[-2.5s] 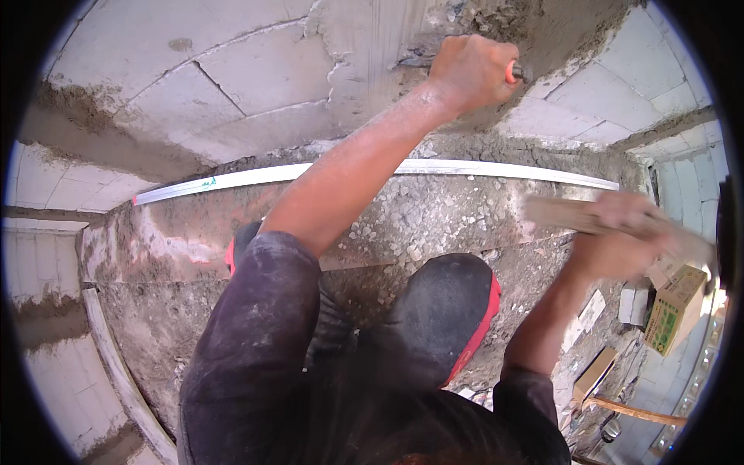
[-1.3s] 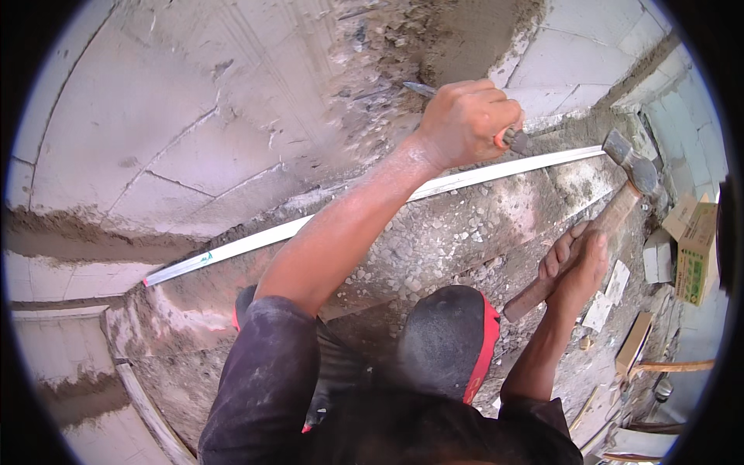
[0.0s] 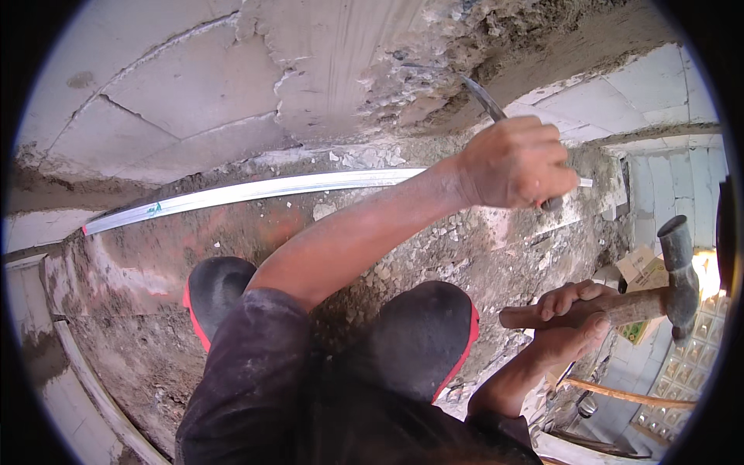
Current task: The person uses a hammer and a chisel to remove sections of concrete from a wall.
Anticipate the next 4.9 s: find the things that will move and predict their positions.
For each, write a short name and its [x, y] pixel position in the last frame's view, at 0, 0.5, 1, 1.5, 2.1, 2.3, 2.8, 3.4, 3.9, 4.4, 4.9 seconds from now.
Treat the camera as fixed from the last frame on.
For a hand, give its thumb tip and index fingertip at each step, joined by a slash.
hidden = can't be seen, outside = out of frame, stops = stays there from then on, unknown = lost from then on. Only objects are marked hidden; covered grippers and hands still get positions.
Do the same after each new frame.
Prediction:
wooden-handled hammer: [622, 308] [624, 351] [585, 248] [552, 246] [573, 276] [574, 291] [591, 274] [508, 216] [478, 202] [558, 247] [504, 237]
steel chisel with orange grip: [507, 128] [518, 142] [541, 139] [454, 157] [451, 159] [451, 154] [443, 142] [445, 138] [436, 122] [437, 170] [442, 163]
left hand: [555, 184]/[556, 178] [543, 158]/[544, 158] [538, 134]/[537, 130] [469, 159]/[458, 161] [455, 156]/[454, 154] [449, 158]/[457, 149] [448, 148]/[449, 141] [449, 146]/[450, 135] [441, 137]/[439, 123] [440, 171]/[440, 170] [440, 160]/[440, 158]
right hand: [612, 317]/[592, 288] [615, 365]/[610, 316] [563, 279]/[555, 267] [541, 258]/[519, 267] [568, 283]/[547, 267] [560, 276]/[532, 261] [573, 260]/[556, 248] [537, 232]/[524, 232] [489, 218]/[478, 228] [562, 245]/[538, 244] [497, 247]/[483, 247]

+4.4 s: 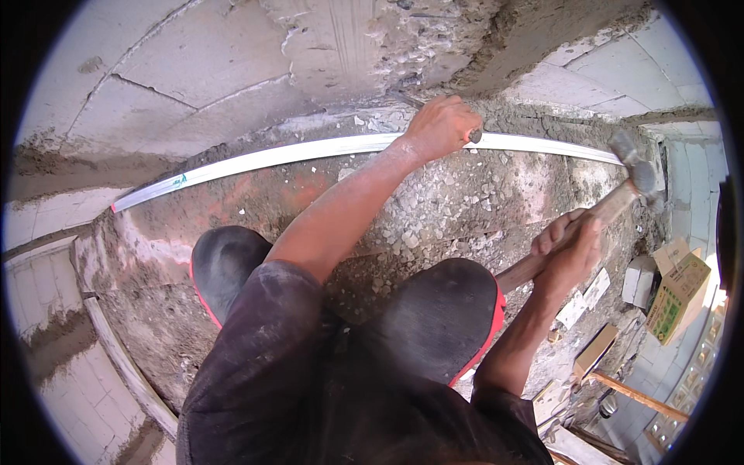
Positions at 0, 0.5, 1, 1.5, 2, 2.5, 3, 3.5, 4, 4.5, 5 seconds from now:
wooden-handled hammer: [595, 219] [538, 205] [546, 205] [502, 170] [475, 172] [572, 216] [595, 251] [573, 224] [502, 175] [558, 210] [600, 257]
steel chisel with orange grip: [467, 133] [472, 125] [471, 112] [469, 98] [429, 96] [468, 138] [467, 122] [467, 104] [458, 116] [451, 121] [454, 122]
left hand: [470, 134]/[470, 132] [470, 122]/[469, 119] [468, 116]/[465, 110] [467, 104]/[459, 94] [443, 107]/[439, 95] [482, 143]/[478, 141] [477, 125]/[471, 119] [471, 111]/[468, 102] [463, 119]/[462, 114] [452, 123]/[451, 120] [454, 126]/[457, 118]
right hand: [600, 216]/[574, 214] [530, 215]/[516, 215] [520, 203]/[507, 204] [529, 191]/[516, 195] [489, 192]/[483, 201] [565, 222]/[543, 224] [578, 242]/[553, 229] [546, 212]/[535, 206] [504, 190]/[498, 197] [551, 213]/[532, 219] [600, 255]/[578, 237]

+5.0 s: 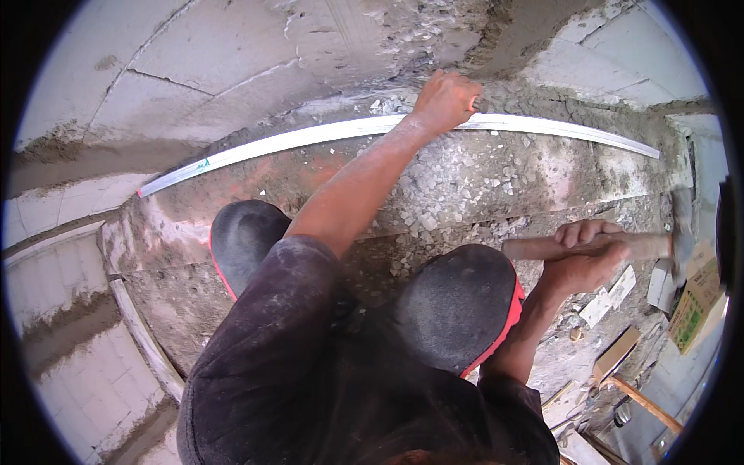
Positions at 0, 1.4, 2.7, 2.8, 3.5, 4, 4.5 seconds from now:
wooden-handled hammer: [622, 246] [601, 226] [605, 263] [616, 310] [623, 238] [660, 272] [655, 287]
steel chisel with orange grip: [472, 102] [489, 98] [472, 104] [472, 103] [478, 83] stops
left hand: [472, 106]/[475, 98] [502, 91]/[496, 91] [482, 94]/[480, 92] [484, 90]/[476, 91] [479, 80]/[479, 76] [476, 77]/[478, 68] [480, 78]/[480, 70]
right hand: [622, 244]/[599, 224] [599, 228]/[571, 224] [570, 267]/[553, 249] [582, 292]/[565, 258] [613, 238]/[582, 233] [648, 255]/[616, 228] [653, 257]/[624, 218]

